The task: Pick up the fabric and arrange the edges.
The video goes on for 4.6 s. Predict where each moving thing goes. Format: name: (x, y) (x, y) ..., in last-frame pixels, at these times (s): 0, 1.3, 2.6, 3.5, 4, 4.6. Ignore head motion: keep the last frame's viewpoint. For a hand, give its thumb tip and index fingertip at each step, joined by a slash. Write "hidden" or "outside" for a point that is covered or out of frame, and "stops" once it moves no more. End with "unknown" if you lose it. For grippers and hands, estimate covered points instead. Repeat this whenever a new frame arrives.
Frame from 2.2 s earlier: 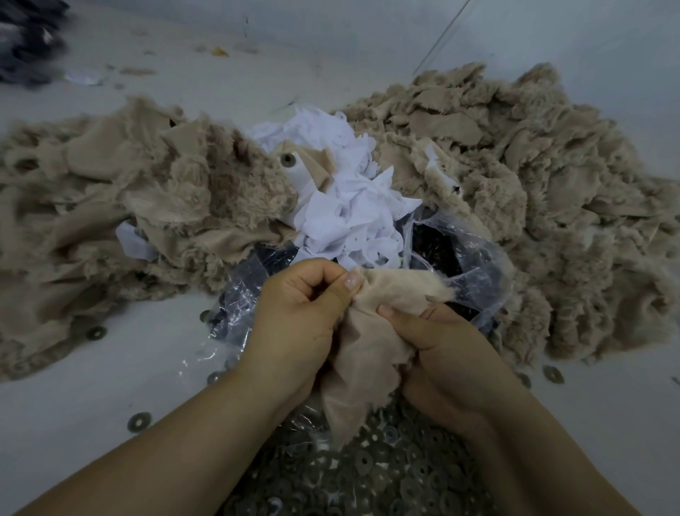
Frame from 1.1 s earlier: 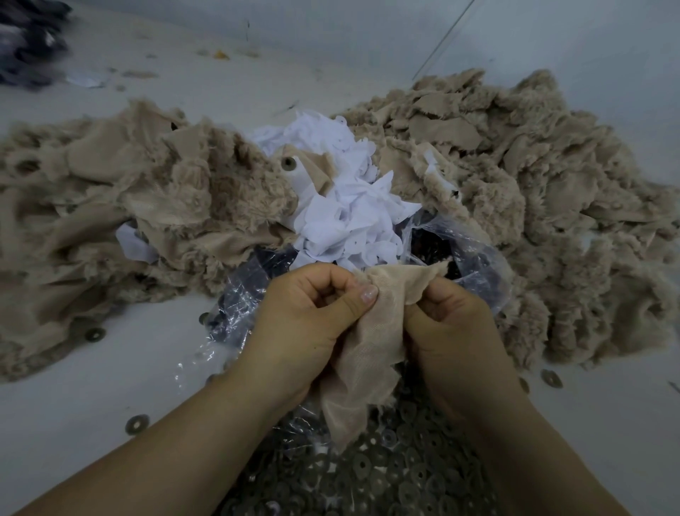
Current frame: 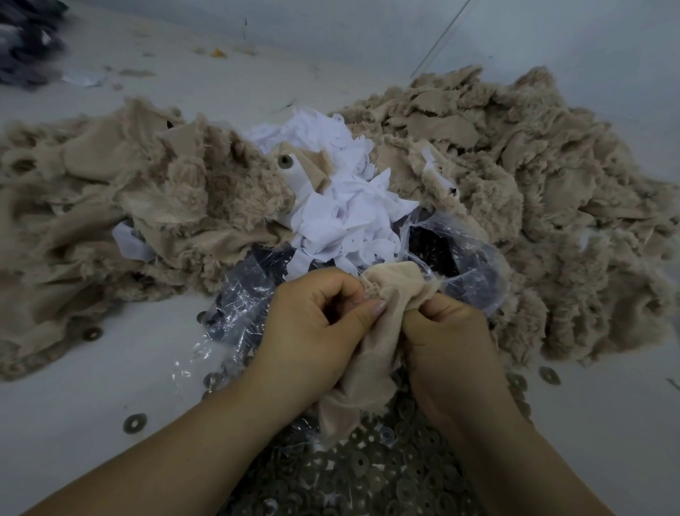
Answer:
left hand: (381, 301)/(366, 314) (366, 291)/(355, 311) (371, 295)/(367, 310) (377, 272)/(377, 291) (364, 268)/(373, 286) (383, 278)/(373, 305)
right hand: (384, 304)/(373, 302) (383, 287)/(391, 327) (388, 295)/(385, 305) (402, 284)/(383, 274) (392, 285)/(349, 279) (382, 289)/(342, 281)

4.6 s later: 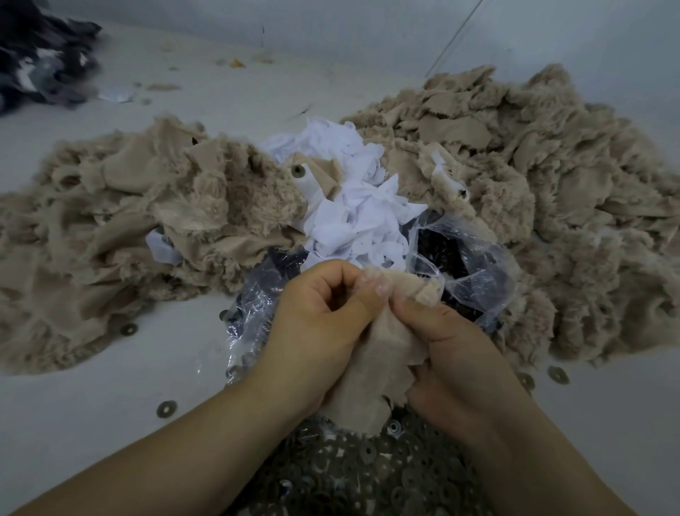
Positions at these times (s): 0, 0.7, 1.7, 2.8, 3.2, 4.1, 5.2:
beige plush fabric piece: (380, 349) (384, 352) (383, 342) (390, 353) (392, 353) (393, 362) (393, 354)
left hand: (385, 281)/(377, 306) (396, 293)/(387, 301) (391, 290)/(385, 298) (401, 295)/(381, 311) (400, 293)/(392, 304) (397, 298)/(386, 312) (392, 310)/(402, 303)
right hand: (386, 290)/(349, 283) (398, 295)/(362, 280) (388, 305)/(382, 290) (395, 288)/(400, 315) (406, 296)/(380, 297) (394, 293)/(409, 322) (400, 313)/(395, 288)

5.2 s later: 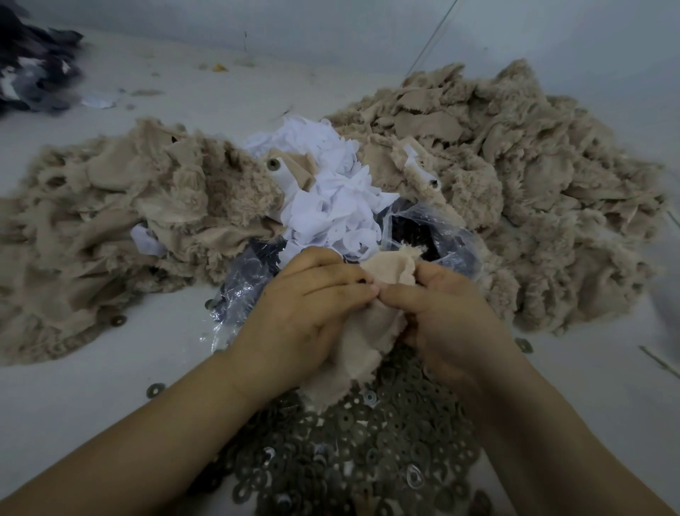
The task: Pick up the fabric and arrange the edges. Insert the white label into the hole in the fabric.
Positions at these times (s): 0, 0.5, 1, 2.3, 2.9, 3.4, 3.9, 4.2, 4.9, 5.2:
beige plush fabric piece: (364, 328) (373, 327) (382, 327) (357, 351) (363, 346) (377, 348) (371, 312) (374, 316) stops
dark round washer: hidden hidden hidden (364, 280) (363, 280) (372, 278) (372, 263) (389, 299) (379, 304) (380, 304)
right hand: (370, 291)/(366, 268) (423, 361)/(426, 355) (438, 342)/(431, 352) (370, 278)/(361, 267) (368, 287)/(361, 264) (380, 277)/(374, 255) (420, 221)/(420, 283) (385, 269)/(358, 276) (381, 268)/(354, 269) (378, 273)/(351, 269)

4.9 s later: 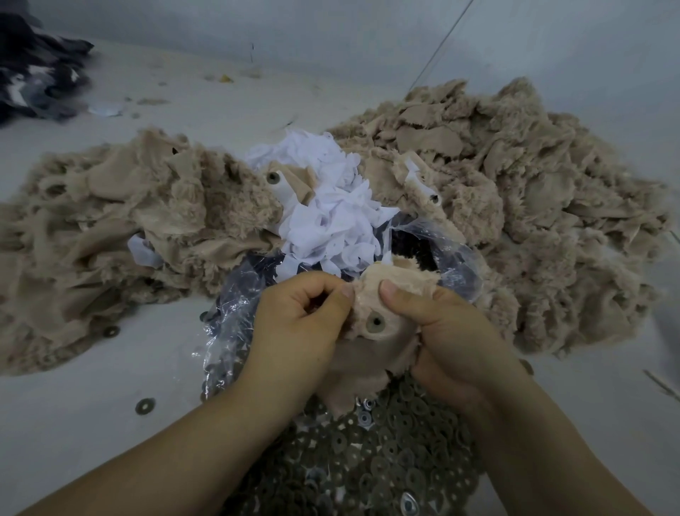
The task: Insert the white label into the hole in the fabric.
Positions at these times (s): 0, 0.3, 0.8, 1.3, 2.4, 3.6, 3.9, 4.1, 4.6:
beige plush fabric piece: (372, 336) (372, 338) (368, 338) (332, 332) (328, 352) (338, 351) (347, 352) (346, 355) (349, 358)
dark round washer: (375, 322) (376, 323) (371, 328) (327, 303) (340, 325) (353, 320) (368, 326) (366, 324) (370, 333)
left hand: (347, 281)/(356, 301) (353, 279)/(359, 301) (370, 272)/(358, 303) (308, 274)/(306, 281) (329, 284)/(329, 295) (346, 285)/(345, 294) (354, 292)/(350, 302) (355, 292)/(354, 301) (360, 299)/(355, 310)
right hand: (378, 286)/(351, 285) (375, 291)/(348, 286) (371, 303)/(346, 298) (402, 282)/(383, 291) (392, 312)/(389, 301) (368, 303)/(340, 290) (368, 313)/(356, 295) (370, 310)/(357, 284) (368, 311)/(357, 296)

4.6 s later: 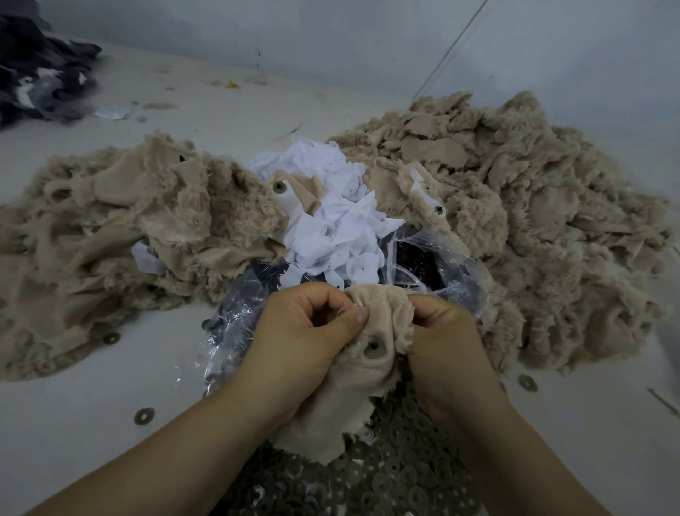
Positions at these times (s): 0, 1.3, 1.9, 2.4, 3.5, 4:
beige plush fabric piece: (353, 372) (353, 379) (348, 388) (341, 380) stops
dark round washer: (374, 347) (381, 350) (372, 356) (379, 359) (375, 368) hidden
left hand: (364, 311)/(360, 323) (362, 308)/(361, 324) (357, 312)/(369, 312) (371, 269)/(366, 279) (359, 266)/(348, 257) (354, 267)/(371, 258)
right hand: (372, 324)/(362, 309) (374, 304)/(365, 300) (377, 314)/(368, 297) (377, 317)/(373, 292) (373, 324)/(371, 295) (369, 325)/(377, 286)

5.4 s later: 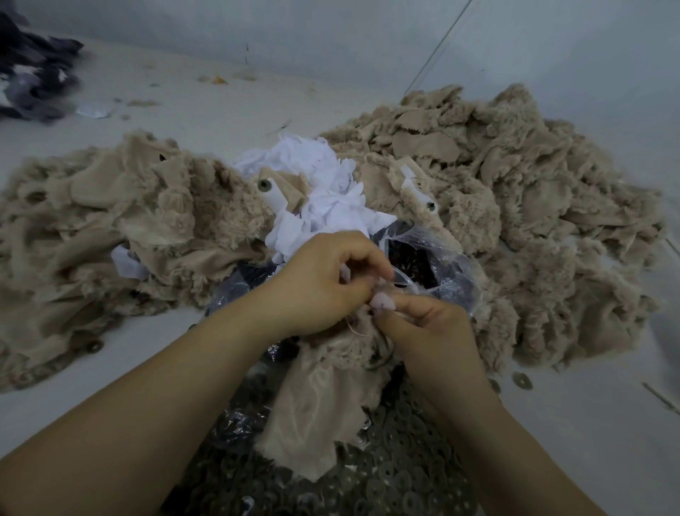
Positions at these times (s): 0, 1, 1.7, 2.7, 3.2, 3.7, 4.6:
beige plush fabric piece: (331, 385) (334, 381) (335, 395) (328, 402) (328, 404) (338, 396) (329, 412)
white fabric label: (374, 296) (353, 296) (389, 314) (396, 353) (385, 343) (389, 347) (365, 368)
dark round washer: hidden (385, 367) (380, 361) (378, 356) (373, 358) (367, 361) hidden
left hand: (369, 280)/(389, 277) (350, 293)/(363, 283) (391, 314)/(398, 306) (378, 318)/(375, 326) (364, 302)/(362, 316) (357, 303)/(362, 312) (345, 327)/(365, 320)
right hand: (371, 301)/(361, 295) (376, 315)/(362, 304) (370, 309)/(370, 297) (364, 309)/(379, 293) (376, 292)/(371, 293) (371, 306)/(371, 292) (364, 321)/(348, 302)

